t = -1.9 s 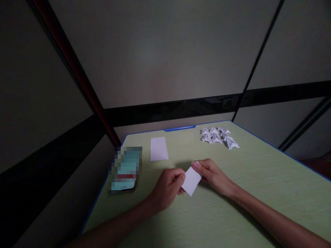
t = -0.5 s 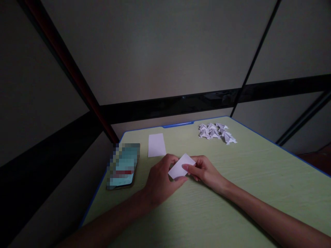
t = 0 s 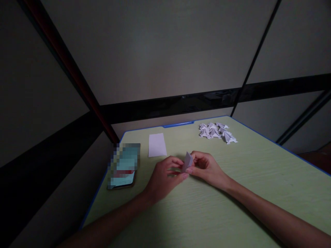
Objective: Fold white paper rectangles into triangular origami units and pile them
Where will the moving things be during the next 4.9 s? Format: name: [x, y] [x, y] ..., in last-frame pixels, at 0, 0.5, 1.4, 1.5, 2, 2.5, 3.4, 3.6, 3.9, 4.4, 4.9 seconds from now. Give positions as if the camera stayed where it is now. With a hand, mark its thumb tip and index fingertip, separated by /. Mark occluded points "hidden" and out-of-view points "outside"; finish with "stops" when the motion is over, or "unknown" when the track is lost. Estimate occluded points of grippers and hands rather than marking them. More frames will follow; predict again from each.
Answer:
folded white paper: [187, 163] [182, 169] [180, 169] [181, 171] [176, 161] [183, 169] [180, 175] [180, 175] [180, 174] [178, 173] [179, 171]
left hand: [187, 174]/[184, 166] [180, 164]/[180, 162] [182, 168]/[182, 172] [184, 169]/[185, 172] [177, 160]/[177, 160] [182, 165]/[183, 169] [175, 158]/[180, 168] [175, 159]/[180, 167] [172, 154]/[177, 161] [177, 161]/[183, 164] [180, 161]/[185, 165]
right hand: [185, 171]/[191, 169] [188, 161]/[186, 151] [185, 173]/[184, 176] [183, 170]/[186, 175] [184, 169]/[182, 164] [186, 164]/[185, 156] [190, 184]/[176, 167] [189, 182]/[175, 170] [189, 181]/[176, 171] [187, 182]/[174, 174] [182, 182]/[176, 177]

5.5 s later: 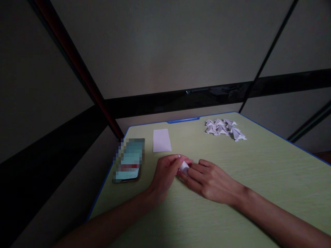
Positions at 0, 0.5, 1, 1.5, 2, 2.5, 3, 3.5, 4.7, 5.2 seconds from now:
folded white paper: [184, 167] [184, 167] [184, 168] [182, 179] [182, 183] [190, 163] [191, 159] [191, 159] [192, 164] [195, 166]
left hand: [186, 158]/[192, 160] [185, 156]/[189, 158] [185, 156]/[190, 157] [182, 156]/[188, 159] [183, 155]/[190, 161] [188, 160]/[190, 164] [188, 161]/[191, 162] [189, 161]/[189, 167] [187, 161]/[187, 170] [190, 163]/[188, 174]
right hand: [187, 179]/[180, 174] [187, 178]/[180, 173] [186, 182]/[180, 174] [192, 186]/[193, 175] [180, 181]/[186, 188] [187, 163]/[188, 170] [190, 157]/[190, 165] [191, 157]/[191, 167] [197, 150]/[197, 154] [201, 146]/[205, 159]

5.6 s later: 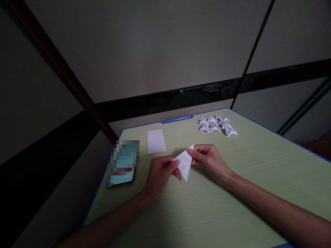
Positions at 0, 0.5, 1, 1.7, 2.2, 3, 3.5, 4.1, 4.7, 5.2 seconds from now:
folded white paper: [185, 163] [186, 163] [185, 170] [180, 163] [177, 156] [183, 160] [183, 169] [190, 177] [191, 169] [188, 148]
left hand: [181, 160]/[181, 171] [184, 165]/[186, 166] [184, 165]/[185, 175] [178, 158]/[178, 169] [174, 155]/[175, 163] [175, 165]/[180, 164] [178, 157]/[177, 156] [186, 170]/[181, 181] [184, 163]/[176, 174] [162, 141]/[163, 153]
right hand: [187, 151]/[191, 161] [186, 154]/[190, 160] [183, 157]/[190, 166] [181, 161]/[187, 171] [181, 159]/[191, 172] [187, 152]/[187, 162] [185, 164]/[189, 169] [188, 162]/[197, 167] [191, 154]/[200, 160] [198, 139]/[201, 144]

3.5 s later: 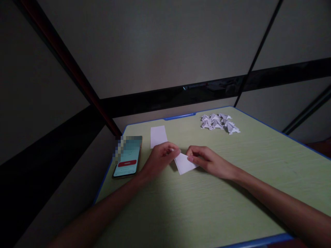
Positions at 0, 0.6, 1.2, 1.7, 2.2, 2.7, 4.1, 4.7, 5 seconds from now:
folded white paper: [185, 163] [191, 170] [192, 163] [190, 143] [183, 165] [180, 163] [183, 170] [186, 163] [187, 164]
left hand: [179, 152]/[179, 151] [187, 164]/[183, 173] [186, 157]/[178, 167] [165, 136]/[166, 147] [182, 152]/[178, 161] [176, 147]/[169, 160] [184, 157]/[182, 169] [185, 160]/[189, 161] [186, 161]/[190, 159]
right hand: [187, 158]/[190, 163] [189, 155]/[198, 161] [193, 148]/[201, 155] [200, 135]/[203, 140] [182, 158]/[188, 167] [185, 158]/[195, 167] [191, 171]/[189, 171] [186, 159]/[193, 162] [186, 159]/[194, 161]

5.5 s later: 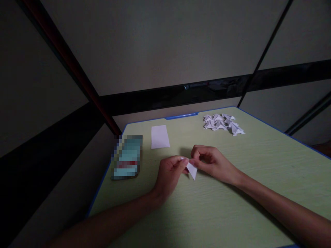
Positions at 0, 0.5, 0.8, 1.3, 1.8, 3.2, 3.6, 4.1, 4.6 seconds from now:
folded white paper: [191, 169] [191, 169] [191, 170] [191, 170] [194, 172] [191, 158] [190, 157] [198, 141] [183, 178]
left hand: [189, 160]/[194, 164] [189, 159]/[194, 164] [189, 159]/[194, 165] [189, 159]/[194, 165] [188, 165]/[191, 176] [184, 157]/[188, 164] [183, 154]/[187, 162] [170, 145]/[172, 149] [196, 167]/[192, 179]
right hand: [190, 163]/[199, 166] [190, 163]/[199, 167] [190, 163]/[199, 167] [189, 163]/[200, 167] [192, 166]/[201, 171] [192, 154]/[193, 161] [188, 153]/[189, 159] [199, 143]/[203, 153] [188, 175]/[189, 185]

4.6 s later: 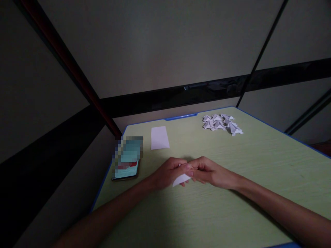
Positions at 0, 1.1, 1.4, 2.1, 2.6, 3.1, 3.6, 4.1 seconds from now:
folded white paper: [182, 178] [184, 185] [190, 188] [187, 169] [189, 177] [176, 155] [184, 167] [180, 160]
left hand: [195, 167]/[191, 179] [193, 171]/[183, 185] [192, 171]/[181, 184] [187, 160]/[181, 170] [189, 163]/[182, 176] [175, 147]/[176, 155] [184, 156]/[181, 168] [179, 151]/[177, 164]
right hand: [187, 174]/[188, 185] [187, 178]/[201, 184] [193, 176]/[208, 183] [191, 162]/[203, 174] [191, 169]/[201, 178] [200, 152]/[206, 164] [190, 161]/[193, 157] [193, 152]/[197, 152]

